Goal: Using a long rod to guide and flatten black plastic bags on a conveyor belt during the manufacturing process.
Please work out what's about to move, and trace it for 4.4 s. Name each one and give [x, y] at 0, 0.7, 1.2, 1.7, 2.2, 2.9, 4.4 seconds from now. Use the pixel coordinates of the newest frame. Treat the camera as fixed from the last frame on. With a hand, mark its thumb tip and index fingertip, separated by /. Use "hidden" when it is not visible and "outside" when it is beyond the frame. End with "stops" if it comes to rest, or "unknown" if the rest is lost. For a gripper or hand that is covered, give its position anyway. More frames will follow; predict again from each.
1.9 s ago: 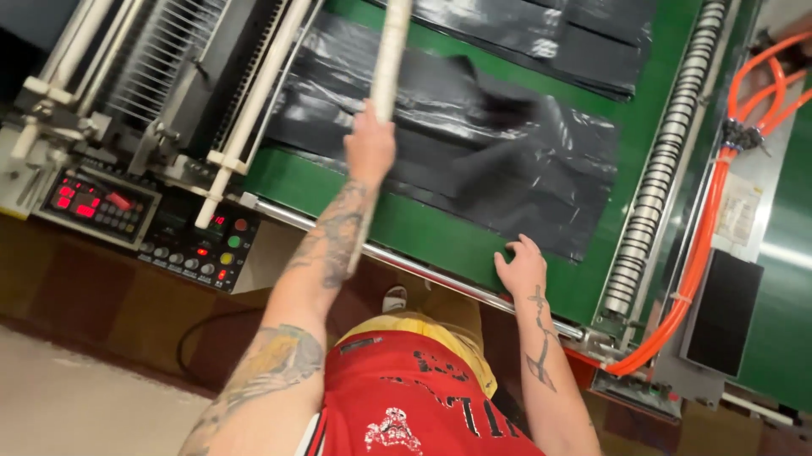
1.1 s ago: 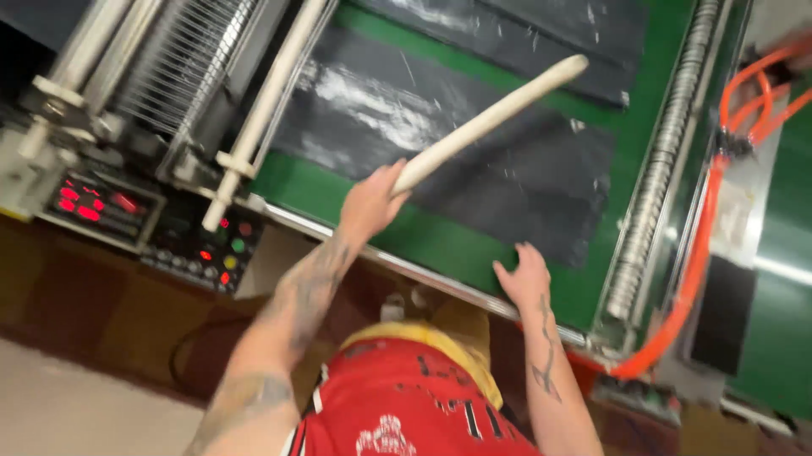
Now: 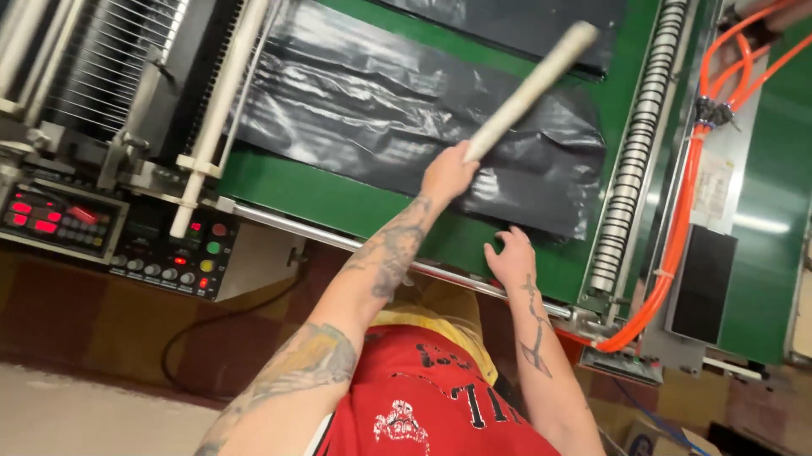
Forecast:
long white wrapped rod: [487, 138] [307, 125] [297, 125] [298, 120] [304, 107] [325, 158] [503, 111]
left hand: [475, 163]/[465, 143] [314, 161]/[292, 136] [308, 159]/[283, 137] [310, 158]/[284, 137] [312, 160]/[285, 137] [323, 193]/[299, 175] [491, 127]/[491, 116]
right hand: [487, 246]/[498, 235] [484, 242]/[500, 224] [487, 244]/[500, 227] [486, 244]/[496, 229] [491, 362]/[495, 359] [495, 342]/[496, 330] [465, 287]/[477, 269]

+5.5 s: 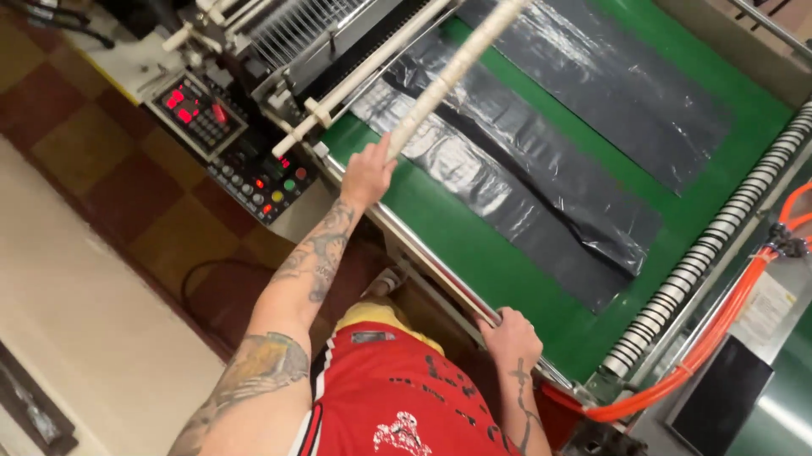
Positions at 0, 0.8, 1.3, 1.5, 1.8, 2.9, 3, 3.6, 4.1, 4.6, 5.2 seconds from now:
long white wrapped rod: [412, 120] [575, 167] [478, 53] [428, 98] [380, 82] [482, 144] [438, 130] [395, 37] [600, 192] [487, 160] [411, 47]
left hand: [396, 162]/[388, 133] [579, 167]/[579, 161] [483, 58]/[484, 30] [401, 142]/[397, 112] [378, 128]/[361, 99] [462, 167]/[471, 146] [420, 163]/[418, 133] [390, 86]/[377, 54] [599, 200]/[601, 188] [460, 190]/[463, 159] [402, 95]/[391, 61]
right hand: [477, 317]/[496, 330] [488, 296]/[499, 310] [485, 290]/[491, 307] [480, 291]/[490, 310] [479, 293]/[493, 317] [479, 295]/[493, 321] [478, 293]/[494, 319] [479, 293]/[498, 318] [475, 290]/[491, 318] [479, 292]/[493, 316] [481, 295]/[496, 320]

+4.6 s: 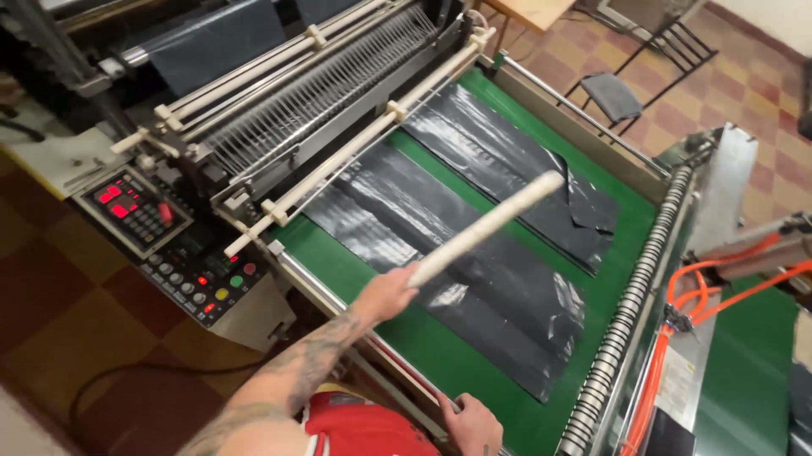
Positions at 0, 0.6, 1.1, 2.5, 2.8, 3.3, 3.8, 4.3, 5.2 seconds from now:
long white wrapped rod: [438, 262] [366, 165] [519, 280] [409, 192] [522, 282] [505, 234] [410, 163] [468, 218] [473, 172]
left hand: [415, 291]/[416, 261] [357, 205]/[347, 176] [515, 299]/[512, 284] [332, 281]/[337, 267] [348, 274]/[348, 258] [332, 261]/[330, 259] [332, 260]/[330, 259] [333, 253]/[334, 245] [332, 257]/[331, 247]
right hand: [441, 393]/[456, 418] [443, 396]/[459, 421] [442, 412]/[451, 428] [398, 218]/[393, 225] [504, 289]/[504, 301] [491, 251]/[490, 247] [403, 191]/[416, 174] [453, 228]/[467, 225] [454, 228]/[469, 213]

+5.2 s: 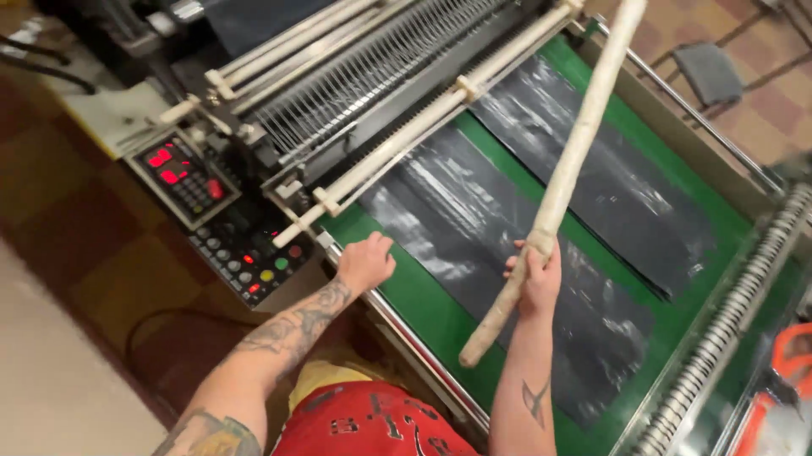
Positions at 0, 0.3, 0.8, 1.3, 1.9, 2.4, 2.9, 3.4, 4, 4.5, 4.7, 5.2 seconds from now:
long white wrapped rod: [562, 185] [500, 151] [532, 219] [643, 318] [526, 160] [488, 191] [617, 338] [574, 221] [491, 185] [630, 346] [619, 327] [524, 176]
right hand: [530, 248]/[548, 230] [484, 207]/[498, 187] [515, 240]/[523, 235] [620, 320]/[625, 324] [508, 228]/[517, 210] [480, 221]/[482, 215] [593, 354]/[590, 347] [537, 286]/[548, 273] [474, 216]/[483, 206] [595, 356]/[605, 355] [592, 333]/[600, 331] [505, 232]/[519, 212]

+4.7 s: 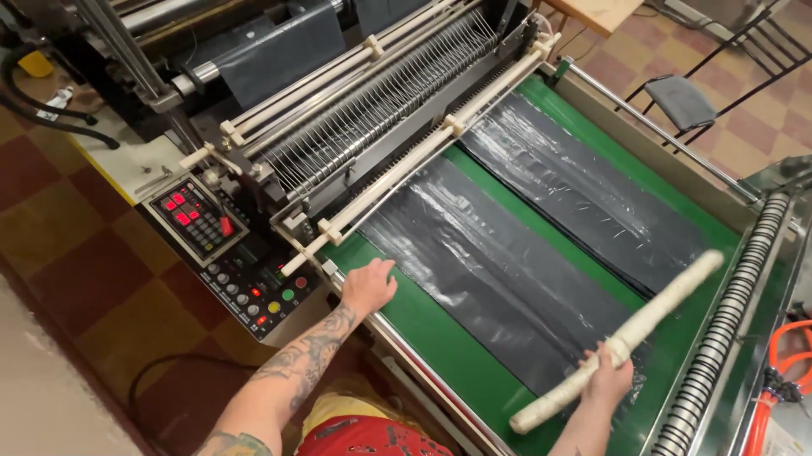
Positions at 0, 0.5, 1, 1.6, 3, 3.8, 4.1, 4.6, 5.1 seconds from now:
long white wrapped rod: [627, 339] [519, 198] [478, 209] [542, 240] [522, 270] [477, 251] [309, 210] [51, 299] [20, 229]
left hand: [396, 275]/[394, 262] [394, 281]/[394, 265] [397, 281]/[396, 266] [447, 296]/[451, 271] [317, 298]/[308, 296] [300, 368]/[297, 370] [227, 403]/[223, 414] [84, 446]/outside [19, 360]/[32, 368]
right hand: [602, 347]/[609, 346] [506, 249]/[517, 230] [467, 236]/[476, 221] [455, 334]/[482, 301] [482, 334]/[479, 317] [433, 341]/[429, 318] [311, 388]/[305, 366] [108, 358]/[127, 353] [40, 258]/[54, 257]

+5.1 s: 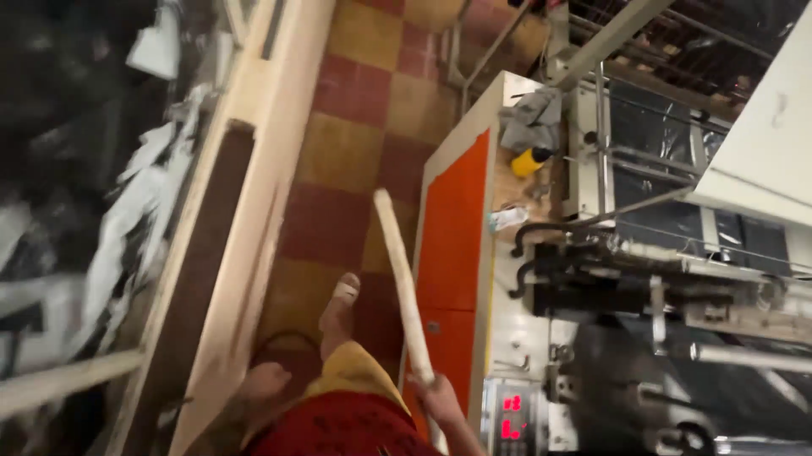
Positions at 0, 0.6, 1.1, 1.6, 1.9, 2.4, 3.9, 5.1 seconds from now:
long white wrapped rod: [412, 323] [436, 135] [436, 119] [452, 91] [457, 41] [401, 64] [381, 40] [389, 35]
left hand: [293, 368]/[288, 373] [325, 161]/[323, 169] outside/[361, 11] [349, 15]/[337, 24] outside outside outside outside
right hand: [408, 374]/[416, 386] [437, 167]/[441, 178] [434, 126]/[432, 141] [461, 93]/[458, 108] [446, 27]/[438, 53] [385, 47]/[383, 74] [368, 25]/[361, 41] [379, 19]/[381, 44]

